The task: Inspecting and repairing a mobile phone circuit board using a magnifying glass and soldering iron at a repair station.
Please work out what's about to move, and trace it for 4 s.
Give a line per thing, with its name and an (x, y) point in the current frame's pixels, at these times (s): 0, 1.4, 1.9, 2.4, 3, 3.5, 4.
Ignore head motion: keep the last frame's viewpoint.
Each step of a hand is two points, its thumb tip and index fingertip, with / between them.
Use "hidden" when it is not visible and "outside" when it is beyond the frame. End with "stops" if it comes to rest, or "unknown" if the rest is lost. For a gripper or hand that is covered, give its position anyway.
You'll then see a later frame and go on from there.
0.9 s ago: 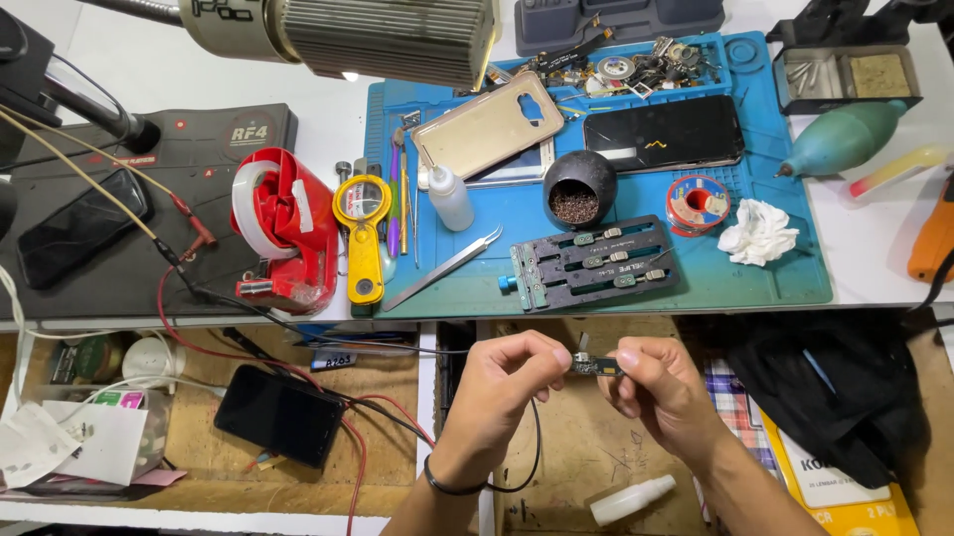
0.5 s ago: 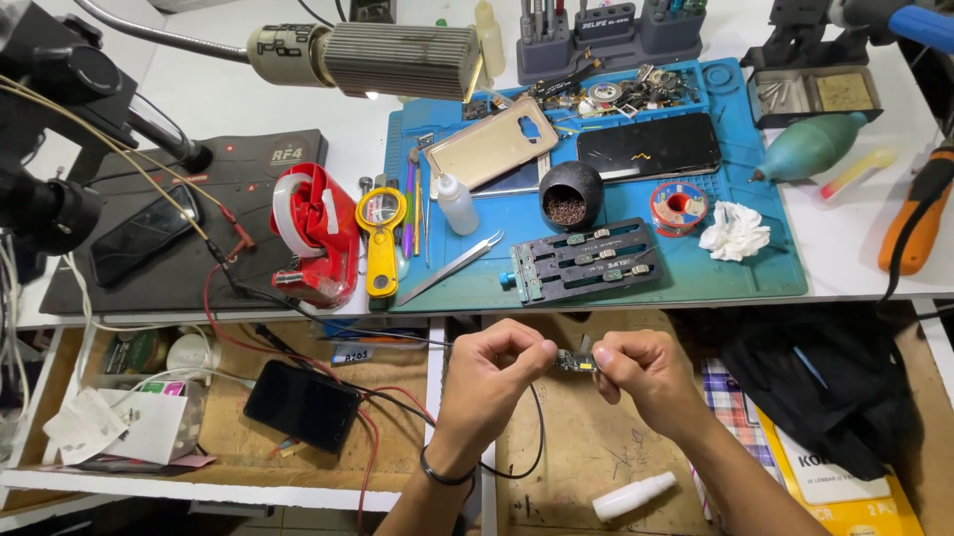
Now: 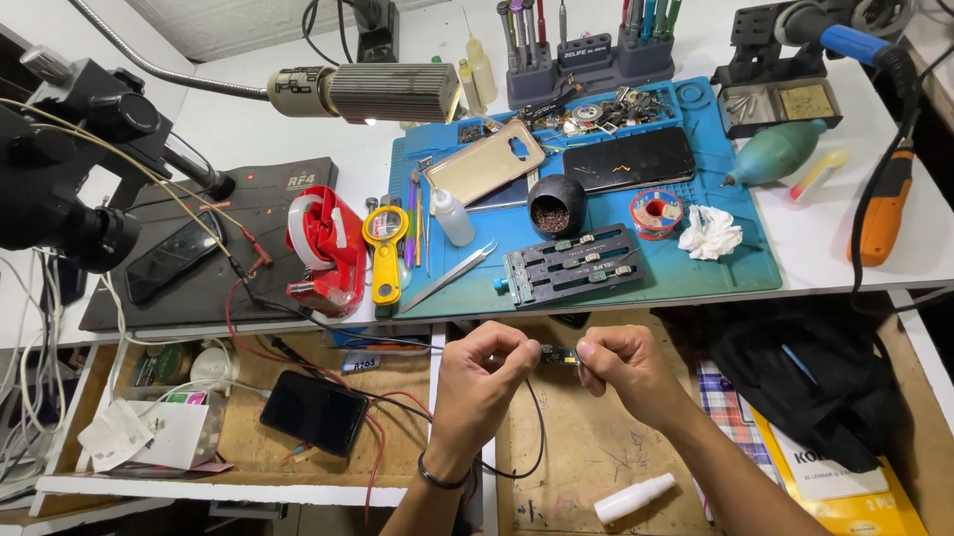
small phone circuit board: (558, 356) (568, 371) (579, 379) (582, 380) (576, 365) (584, 319) (587, 307)
left hand: (538, 345)/(539, 357) (549, 367)/(551, 384) (557, 377)/(566, 396) (560, 378)/(570, 396) (553, 370)/(559, 381) (520, 334)/(515, 316) (408, 263)/(375, 229)
right hand: (579, 345)/(597, 389) (580, 344)/(607, 382) (580, 351)/(615, 385) (581, 351)/(616, 385) (582, 337)/(618, 375) (605, 305)/(609, 335) (609, 295)/(612, 325)

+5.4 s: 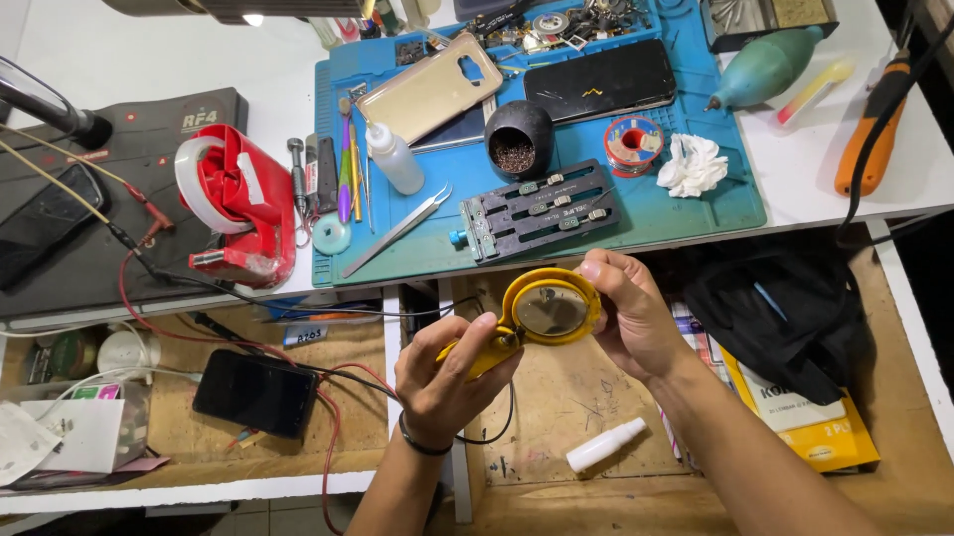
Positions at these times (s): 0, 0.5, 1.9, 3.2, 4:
small phone circuit board: hidden hidden (564, 295) (562, 301) (579, 262)
yellow magnifying glass: (519, 323) (516, 328) (522, 340) (526, 346) (318, 268)
left hand: (515, 337)/(488, 321) (509, 345)/(488, 328) (510, 358)/(497, 340) (513, 364)/(497, 344) (345, 292)/(316, 282)
right hand: (581, 266)/(598, 295) (579, 272)/(601, 299) (576, 276)/(600, 302) (576, 280)/(595, 305) (593, 247)/(607, 283)

